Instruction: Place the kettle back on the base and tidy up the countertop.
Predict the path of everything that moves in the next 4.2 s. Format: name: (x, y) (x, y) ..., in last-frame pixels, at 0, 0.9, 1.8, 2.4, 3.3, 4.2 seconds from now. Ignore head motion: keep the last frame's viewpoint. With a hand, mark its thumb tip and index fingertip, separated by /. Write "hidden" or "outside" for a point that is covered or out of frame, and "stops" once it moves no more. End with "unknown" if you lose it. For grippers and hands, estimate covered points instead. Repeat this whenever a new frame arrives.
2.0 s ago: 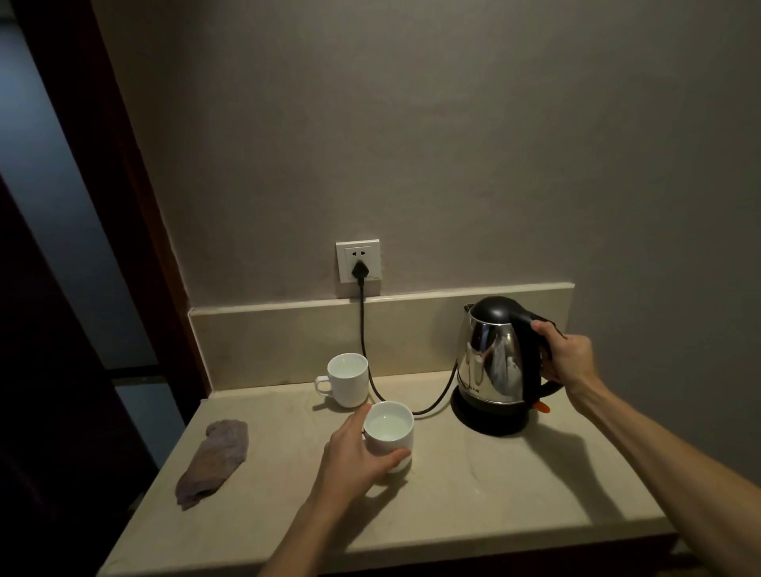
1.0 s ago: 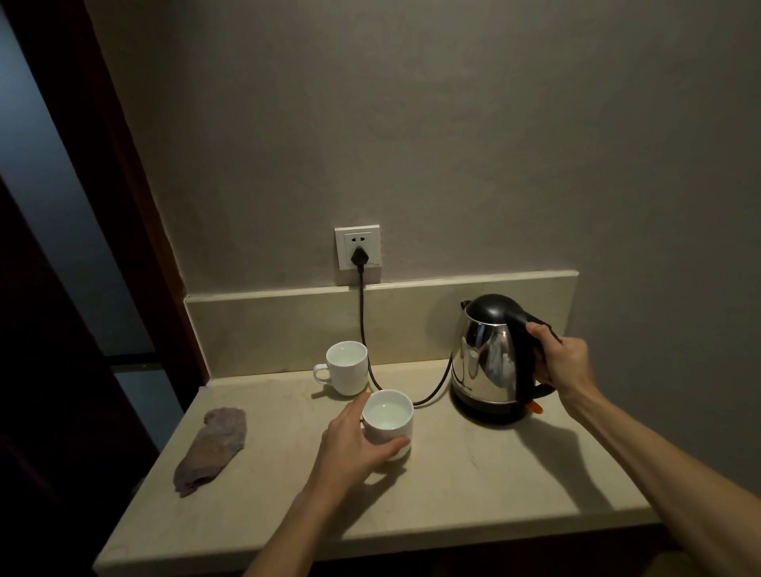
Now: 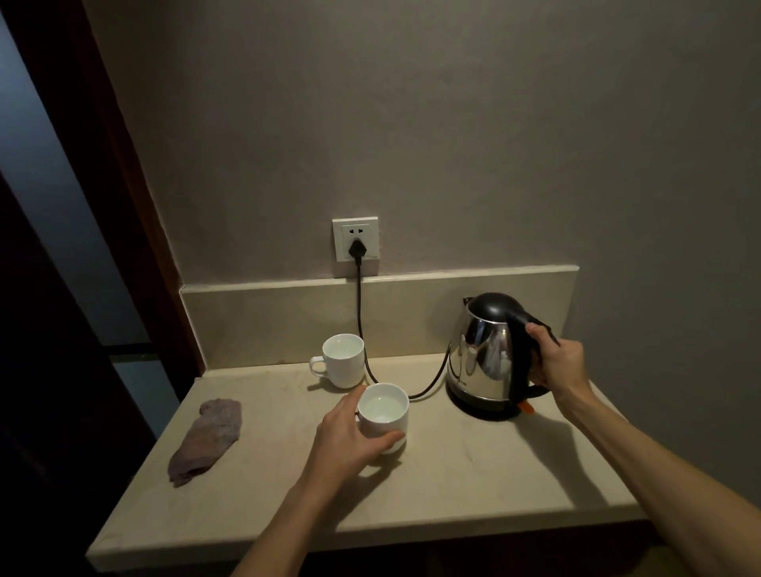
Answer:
white ceramic mug: (383, 414) (383, 415) (360, 413) (271, 376) (275, 368) (275, 368)
grey-purple cloth: (207, 439) (207, 439) (207, 439) (207, 439) (207, 439) (268, 447)
left hand: (404, 437)/(378, 388) (405, 436)/(381, 394) (379, 425)/(344, 391) (291, 379)/(252, 361) (221, 391)/(205, 374) (263, 452)/(266, 424)
right hand: (529, 326)/(525, 351) (531, 334)/(525, 364) (444, 331)/(457, 314) (379, 380)/(391, 369) (272, 404)/(279, 385) (259, 435)/(264, 426)

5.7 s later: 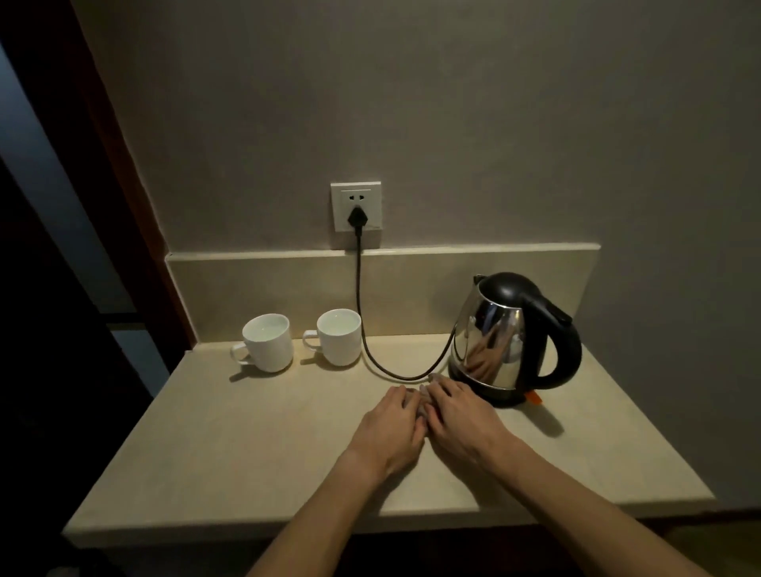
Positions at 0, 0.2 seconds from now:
grey-purple cloth: (423, 404) (418, 388)
left hand: (425, 409)/(425, 389) (417, 393)/(419, 375)
right hand: (424, 402)/(423, 385) (420, 382)/(419, 380)

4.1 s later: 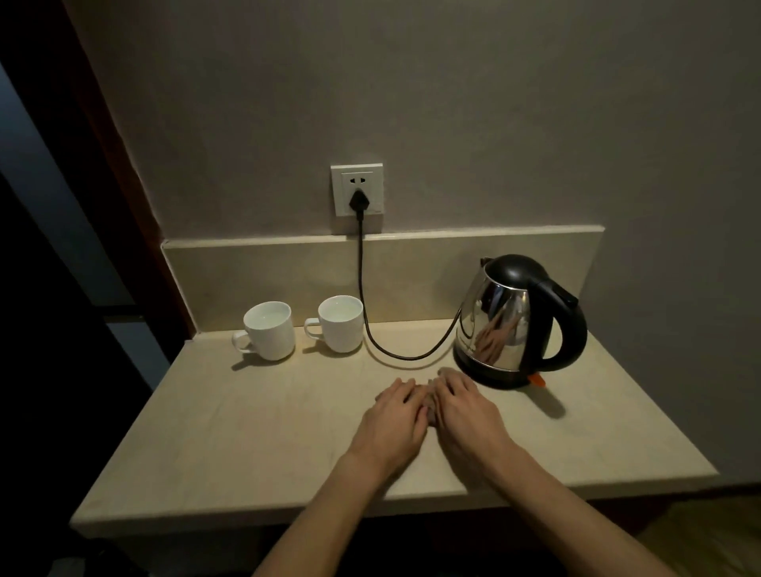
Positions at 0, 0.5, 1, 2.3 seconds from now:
grey-purple cloth: (432, 403) (296, 402) (449, 428) (187, 376)
left hand: (424, 405)/(425, 380) (289, 406)/(293, 378) (440, 430)/(440, 401) (180, 379)/(185, 373)
right hand: (430, 405)/(432, 372) (299, 409)/(304, 374) (446, 433)/(448, 393) (190, 378)/(193, 358)

